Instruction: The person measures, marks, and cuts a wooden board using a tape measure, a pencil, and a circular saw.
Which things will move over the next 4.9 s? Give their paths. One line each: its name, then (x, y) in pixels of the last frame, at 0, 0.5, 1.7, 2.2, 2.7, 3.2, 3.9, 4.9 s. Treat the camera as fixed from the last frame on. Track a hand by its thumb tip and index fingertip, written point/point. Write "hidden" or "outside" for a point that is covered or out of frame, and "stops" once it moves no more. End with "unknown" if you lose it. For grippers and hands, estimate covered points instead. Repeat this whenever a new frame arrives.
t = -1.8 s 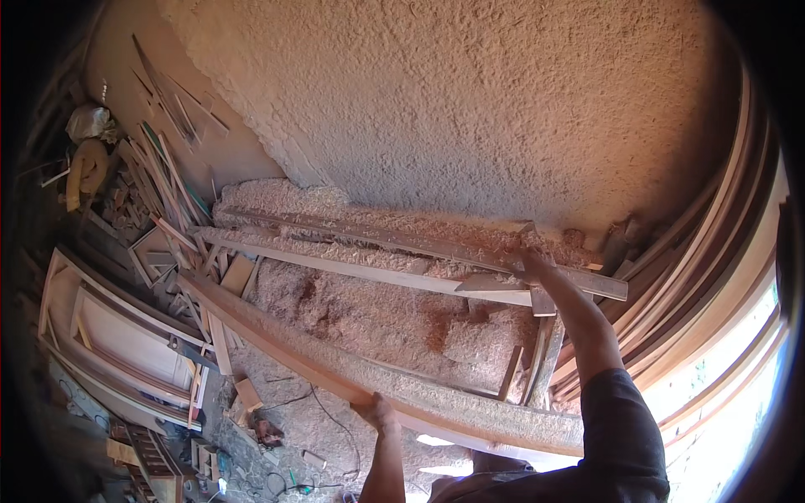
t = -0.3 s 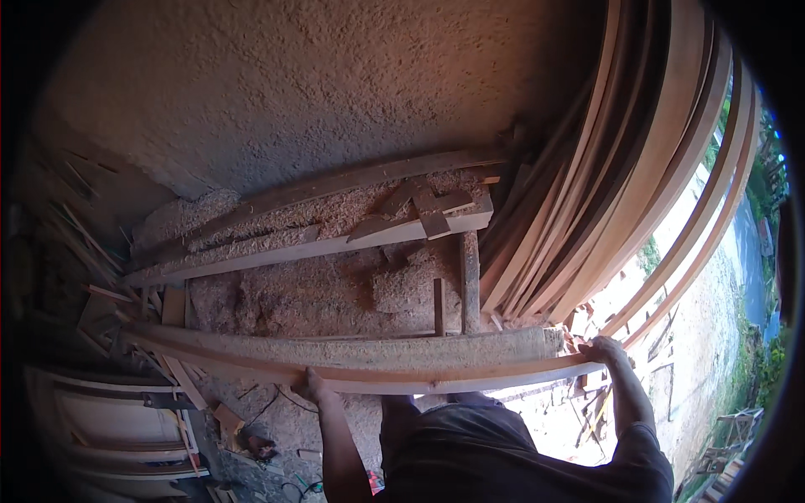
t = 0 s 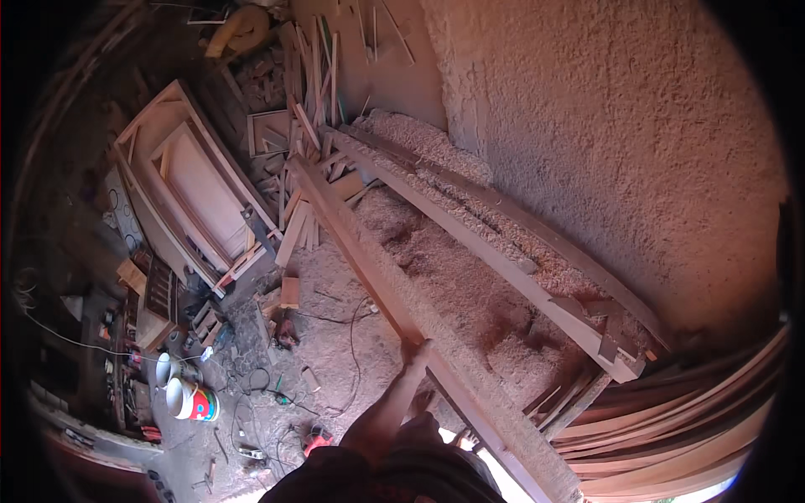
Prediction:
long wide reddish wooden board: (405, 329) (412, 320) (419, 301) (403, 250) (387, 236) (340, 197) stops
flat pale wooden batten: hidden hidden (300, 200) (300, 200) (300, 200) (300, 200) (317, 185) (282, 160)
left hand: (434, 338)/(418, 334) (417, 351)/(422, 345) (354, 417)/(357, 424) (305, 398)/(308, 400) (305, 346)/(307, 349) (295, 221)/(293, 221) (321, 176)/(322, 163) (284, 175)/(297, 172)
right hand: (591, 488)/(592, 501) (594, 472)/(590, 485) (524, 414)/(544, 397) (481, 325)/(496, 320) (457, 291)/(472, 284) (318, 185)/(323, 179) (338, 163)/(348, 162) (269, 135)/(274, 130)

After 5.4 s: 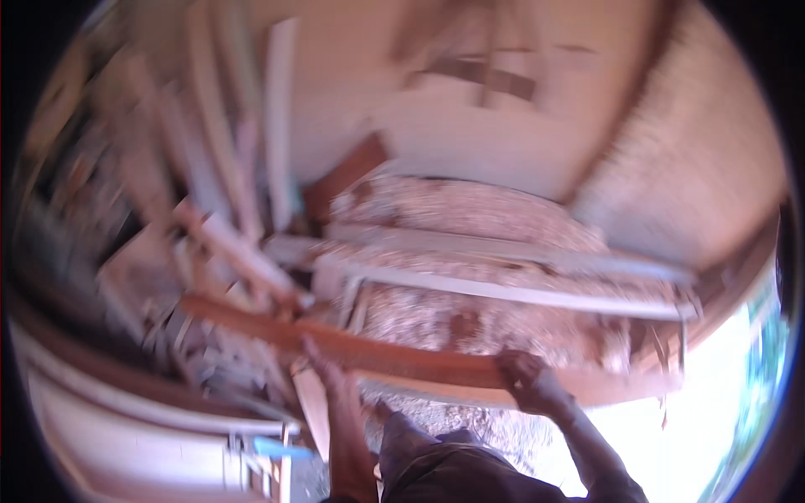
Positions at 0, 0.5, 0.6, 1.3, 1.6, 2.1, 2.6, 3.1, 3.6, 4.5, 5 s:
long wide reddish wooden board: (491, 395) (491, 395) (491, 395) (491, 395) (491, 395) (548, 384) (536, 418) (537, 437) (540, 452) (551, 386) (551, 382)
flat pale wooden batten: (358, 352) (553, 329) (586, 340) (641, 368) (650, 362) (664, 354) (676, 348) (678, 328) (668, 329) (677, 328) (661, 323)
left hand: (297, 342)/(312, 328) (582, 352)/(563, 342) (607, 362)/(592, 353) (646, 382)/(635, 368) (650, 380)/(647, 368) (637, 401)/(650, 371) (639, 425)/(652, 403) (645, 440)/(656, 416) (646, 444)/(659, 424) (647, 398)/(665, 370) (647, 392)/(665, 365)
right hand: (506, 383)/(498, 362) (556, 489)/(581, 460) (554, 499)/(582, 471) (617, 464)/(636, 451) (634, 453)/(646, 439) (665, 434)/(675, 415) (688, 424)/(688, 407) (681, 402)/(686, 383) (670, 404)/(680, 380) (681, 406)/(685, 402) (656, 419)/(667, 400)

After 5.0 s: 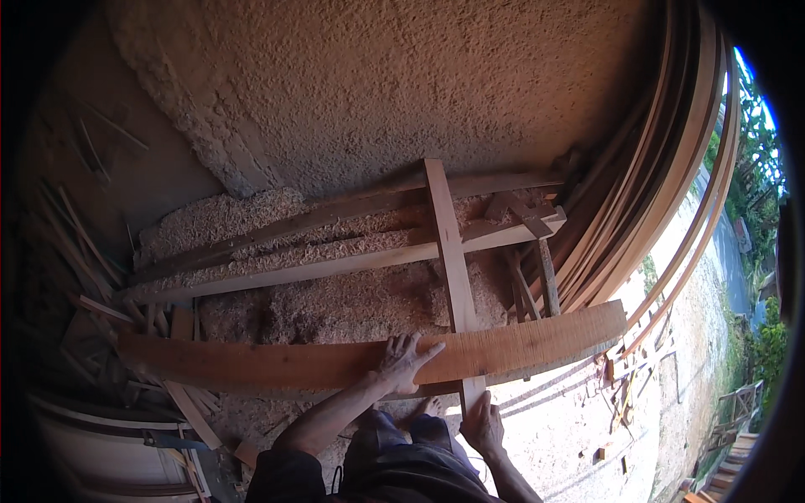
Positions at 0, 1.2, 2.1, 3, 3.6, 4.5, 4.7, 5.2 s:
long wide reddish wooden board: (367, 363) (284, 350) (284, 350) (284, 350) (284, 350) (284, 350) (273, 355) (239, 338)
flat pale wooden batten: (455, 274) (436, 242) stops
reddish-brown wooden batten: hidden (99, 314) (99, 314) (99, 314) (101, 314) (60, 373) (75, 394) (139, 409)
left hand: (412, 389)/(441, 346) (252, 432)/(254, 429) (200, 432)/(203, 432) (99, 324)/(103, 325) (95, 311)/(103, 312) unknown
right hand: (469, 426)/(492, 396) (303, 378)/(301, 346) (245, 360)/(238, 338) (158, 359)/(152, 342) (158, 363)/(154, 346) (172, 372)/(157, 348) (166, 371)/(150, 348) (131, 364)/(115, 340)

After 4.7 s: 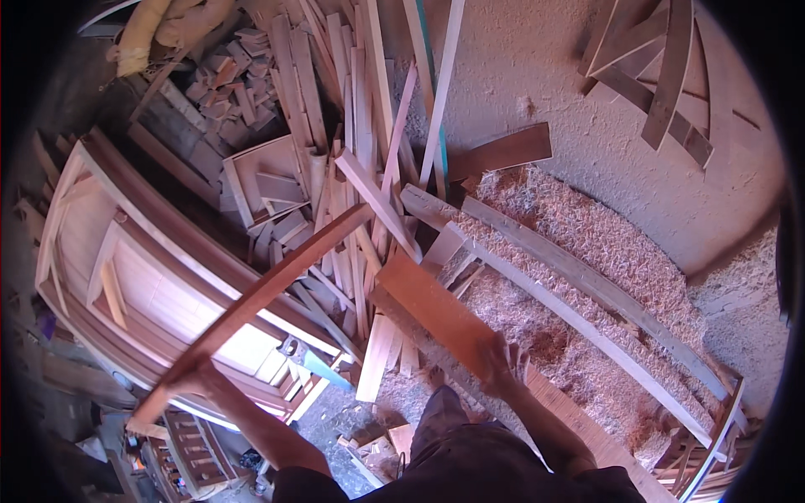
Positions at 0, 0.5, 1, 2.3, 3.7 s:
long wide reddish wooden board: (533, 387) (540, 366) (543, 400) (552, 441) (597, 449)
reddish-brown wooden batten: (252, 304) (360, 370) (538, 351) (593, 357) hidden
left hand: (155, 389)/(159, 361) (321, 438)/(333, 410) (449, 369)/(471, 364) (450, 418)/(443, 406) (611, 479)/(618, 462)
right hand: (485, 384)/(483, 343) (488, 389)/(488, 339) (473, 391)/(474, 348) (471, 406)/(482, 379) outside

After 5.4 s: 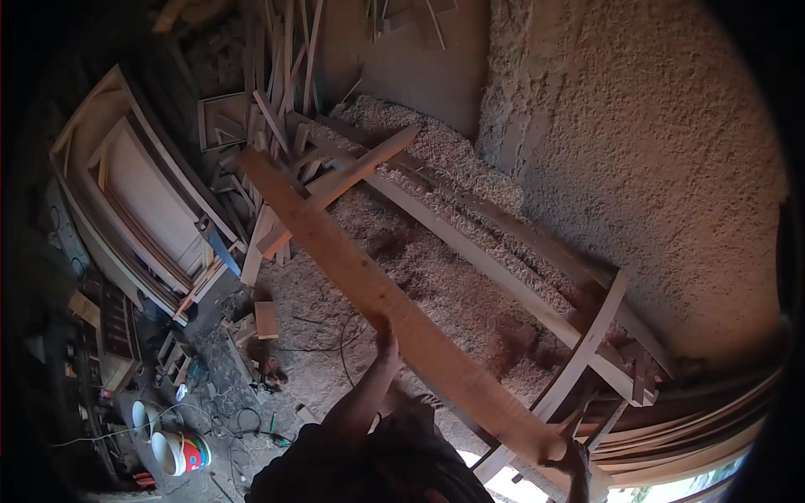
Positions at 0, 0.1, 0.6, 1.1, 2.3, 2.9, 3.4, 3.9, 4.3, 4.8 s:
long wide reddish wooden board: (386, 308) (391, 312) (398, 300) (394, 300) (479, 389) (474, 387) (509, 403) (509, 405) (508, 416) (512, 426)
wooden try square with diagonal brace: (635, 368) (635, 368) (635, 368) (635, 368) (635, 368) (635, 368) (641, 382) (643, 382) (596, 462) (536, 454)
left hand: (385, 316)/(388, 314) (380, 317)/(402, 314) (371, 298)/(400, 292) (373, 298)/(392, 292) (374, 296)/(386, 299) (371, 286)/(355, 278) (526, 427)/(528, 408) (525, 427)/(529, 408) (536, 418)/(536, 398) (511, 456)/(541, 419)
right hand: (546, 460)/(565, 434) (542, 465)/(565, 438) (545, 462)/(578, 445) (544, 461)/(552, 447) (589, 481)/(573, 486) (571, 470)/(561, 474) (652, 405)/(642, 399) (650, 406)/(643, 406) outside/(573, 501) (502, 495)/(498, 486)

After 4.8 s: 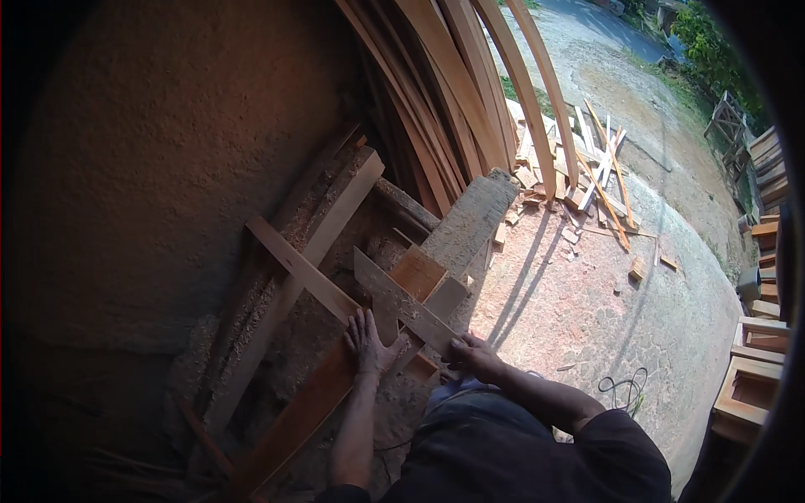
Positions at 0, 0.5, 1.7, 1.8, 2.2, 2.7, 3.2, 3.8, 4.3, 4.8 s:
long wide reddish wooden board: (317, 400) (317, 400) (317, 400) (317, 400) (322, 374) (307, 413) (332, 417) (353, 450) (366, 443) (376, 455)
wooden try square with diagonal brace: (405, 308) (407, 313) (492, 210) (485, 220) (459, 231) (461, 221) stops
left hand: (407, 337)/(367, 310) (393, 328)/(360, 307) (399, 335)/(373, 307) (398, 334)/(375, 306) (421, 328)/(390, 325) (407, 296)/(407, 295) (424, 320)/(421, 311) (441, 363)/(433, 380) (446, 385)/(419, 351) (467, 400)/(430, 386)
right hand: (455, 338)/(449, 340) (452, 329)/(446, 329) (533, 178)/(531, 183) (521, 182)/(521, 187) (484, 194)/(484, 194) (458, 194)/(443, 179) (430, 269)/(414, 271) (473, 315)/(442, 316) (486, 328)/(431, 320) (510, 369)/(454, 364)

